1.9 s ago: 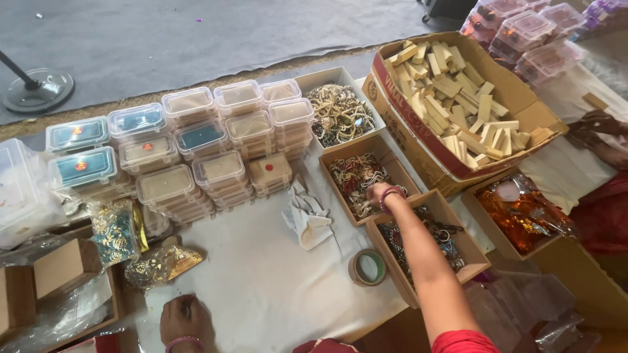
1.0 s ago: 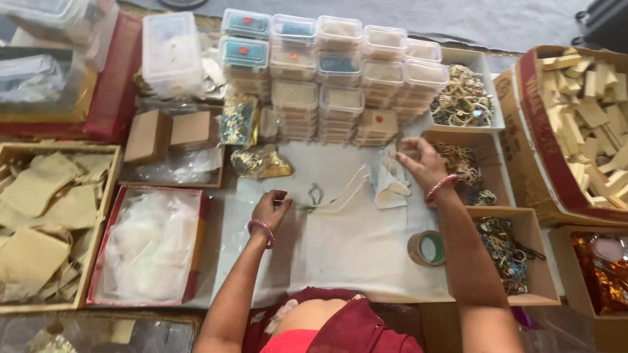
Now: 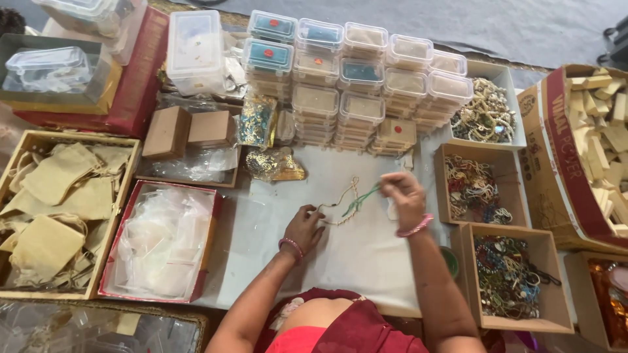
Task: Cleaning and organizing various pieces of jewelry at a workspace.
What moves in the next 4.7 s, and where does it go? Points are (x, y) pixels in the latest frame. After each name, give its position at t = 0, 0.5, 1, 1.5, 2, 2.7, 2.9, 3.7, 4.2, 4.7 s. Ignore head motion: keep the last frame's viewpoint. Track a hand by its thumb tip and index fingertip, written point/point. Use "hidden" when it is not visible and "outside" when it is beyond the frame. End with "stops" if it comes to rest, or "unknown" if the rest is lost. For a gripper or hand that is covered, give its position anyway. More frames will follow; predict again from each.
gold chain necklace with white beads: (342, 204) (348, 200) (346, 209) (348, 210) (351, 206) (359, 204) (340, 208) (340, 213) (362, 210) (346, 214)
white cleaning cloth: (395, 199) (395, 199) (358, 179) (376, 189) (352, 187) (327, 189) (351, 187) (367, 190) (328, 197) (391, 190)
left hand: (320, 227)/(320, 214) (337, 222)/(333, 204) (336, 228)/(340, 209) (319, 225)/(318, 209) (321, 237)/(323, 213) (318, 236)/(317, 216) (318, 234)/(317, 217) (316, 234)/(311, 221) stops
right hand: (386, 184)/(385, 178) (400, 181)/(414, 165) (360, 193)/(354, 183) (389, 209)/(379, 201) (336, 214)/(337, 197) (328, 216)/(325, 199) (354, 218)/(343, 203) (372, 216)/(358, 204) (331, 225)/(316, 213) (382, 205)/(377, 187)

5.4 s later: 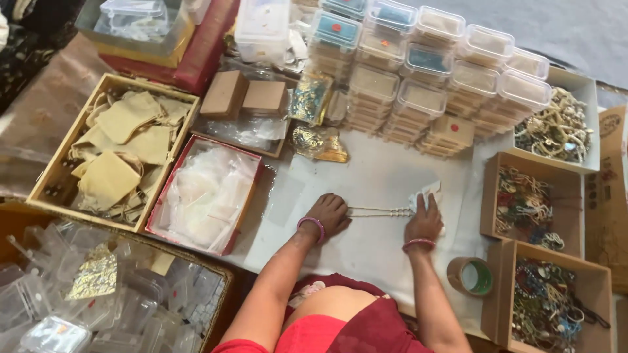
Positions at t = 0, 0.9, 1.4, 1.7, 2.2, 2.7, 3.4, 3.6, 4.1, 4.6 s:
gold chain necklace with white beads: (380, 212) (372, 211) (376, 211) (361, 207) (377, 203) (392, 213) (382, 216) (393, 214) (375, 210) (362, 207)
white cleaning cloth: (427, 199) (414, 193) (409, 189) (383, 190) (408, 204) (365, 209) (418, 199) (376, 205) (350, 193) (408, 198)
left hand: (348, 221)/(344, 211) (349, 222)/(343, 212) (347, 216)/(345, 211) (345, 211)/(343, 195) (347, 211)/(341, 190) (348, 218)/(356, 196) (354, 219)/(349, 219) (358, 219)/(363, 213) (329, 219)/(332, 207) (329, 221)/(328, 200)
right hand: (418, 218)/(416, 197) (398, 208)/(400, 192) (403, 218)/(403, 200) (382, 214)/(372, 201) (412, 225)/(402, 218) (369, 230)/(360, 223) (411, 223)/(405, 210) (386, 229)/(373, 216) (355, 218)/(344, 205) (404, 226)/(395, 207)

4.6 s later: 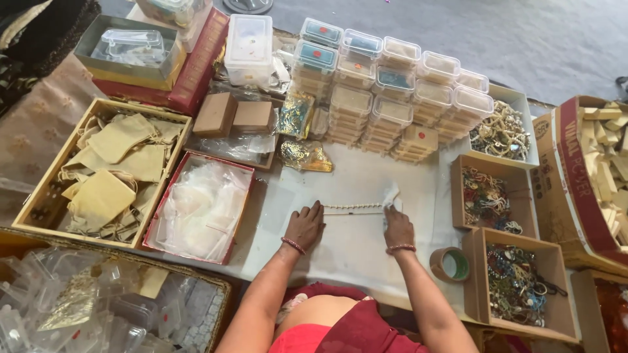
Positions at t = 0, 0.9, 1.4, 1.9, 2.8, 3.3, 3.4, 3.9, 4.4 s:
gold chain necklace with white beads: (352, 210) (348, 210) (345, 208) (333, 210) (340, 205) (334, 212) (337, 211) (349, 209) (352, 207)
white cleaning cloth: (391, 199) (372, 185) (367, 192) (343, 195) (357, 192) (343, 197) (345, 196) (367, 180) (380, 193)
right hand: (390, 225)/(381, 209) (376, 207)/(368, 192) (376, 219)/(364, 203) (352, 220)/(336, 204) (362, 212)/(351, 198) (351, 216)/(339, 200) (352, 221)/(341, 204) (374, 206)/(367, 192) (386, 217)/(379, 199)

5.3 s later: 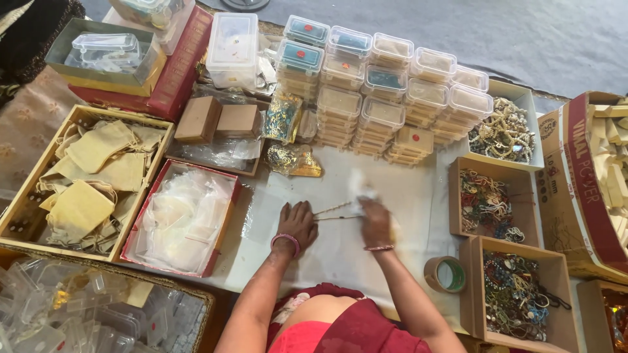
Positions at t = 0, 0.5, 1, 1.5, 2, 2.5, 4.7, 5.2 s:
gold chain necklace with white beads: (337, 212) (348, 214) (341, 223) (329, 220) (323, 223) (332, 228) (332, 228) (337, 222)
white cleaning cloth: (362, 190) (373, 206) (353, 203) (346, 211) (333, 206) (357, 207) (337, 207) (344, 202)
left hand: (315, 227)/(311, 211) (326, 222)/(327, 210) (321, 238)/(321, 232) (312, 231)/(312, 222) (315, 232)/(312, 224) (366, 303)/(358, 287) unknown
right hand: (365, 214)/(358, 199) (377, 219)/(374, 215) (372, 221)/(358, 209) (366, 233)/(352, 218) (344, 225)/(331, 210) (374, 229)/(364, 214) (358, 220)/(344, 210) (361, 223)/(347, 209)

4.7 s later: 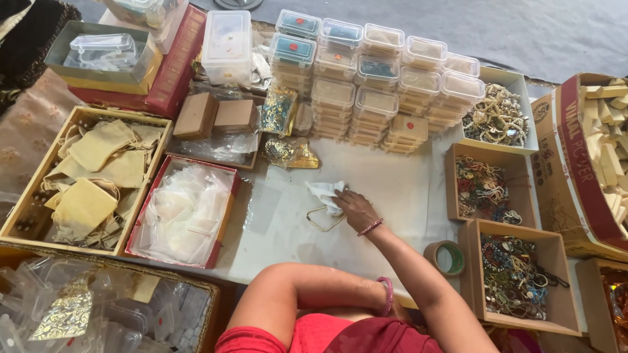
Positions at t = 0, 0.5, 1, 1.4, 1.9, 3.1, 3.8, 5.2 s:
gold chain necklace with white beads: (324, 219) (328, 211) (333, 204) (326, 204) (348, 196) (345, 217) (337, 207) (335, 209)
white cleaning cloth: (326, 194) (332, 188) (360, 175) (331, 190) (311, 193) (401, 195) (411, 193) (354, 194)
right hand: (348, 207)/(334, 197) (351, 209)/(337, 195) (370, 200)/(363, 184) (350, 209)/(333, 200) (338, 208)/(325, 198) (348, 201)/(345, 196) (388, 201)/(384, 188) (366, 217)/(354, 204)

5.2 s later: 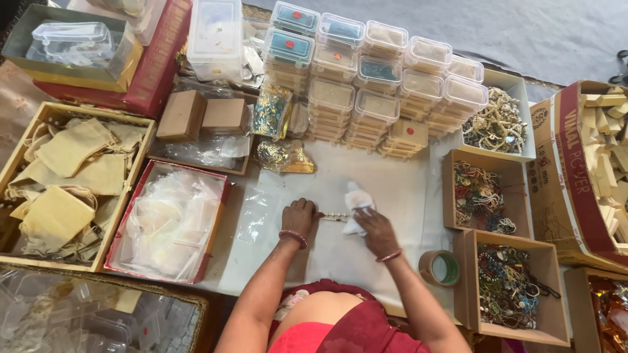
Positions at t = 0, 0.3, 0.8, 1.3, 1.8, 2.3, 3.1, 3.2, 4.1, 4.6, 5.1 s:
gold chain necklace with white beads: (335, 217) (337, 218) (337, 215) (364, 218) (345, 214) (347, 220) (339, 217) (361, 212) (359, 210) (361, 213) (349, 216)
white cleaning cloth: (357, 205) (355, 194) (364, 204) (331, 201) (376, 196) (375, 189) (358, 191) (330, 205) (325, 207) (330, 199) (406, 196)
left hand: (322, 215)/(313, 211) (322, 218)/(315, 213) (318, 213)/(310, 210) (314, 207)/(306, 203) (335, 220)/(335, 216) (320, 230)/(320, 226) (312, 229)/(313, 221) (314, 228)/(314, 223) (312, 230)/(313, 227) (317, 230)/(313, 224) (315, 224)/(310, 221)
right hand: (367, 227)/(356, 214) (363, 209)/(352, 194) (379, 225)/(365, 211) (343, 226)/(328, 208) (382, 213)/(375, 196) (381, 208)/(373, 195) (364, 211)/(358, 196) (337, 227)/(333, 208) (347, 232)/(330, 221) (353, 228)/(338, 212) (405, 222)/(404, 201)

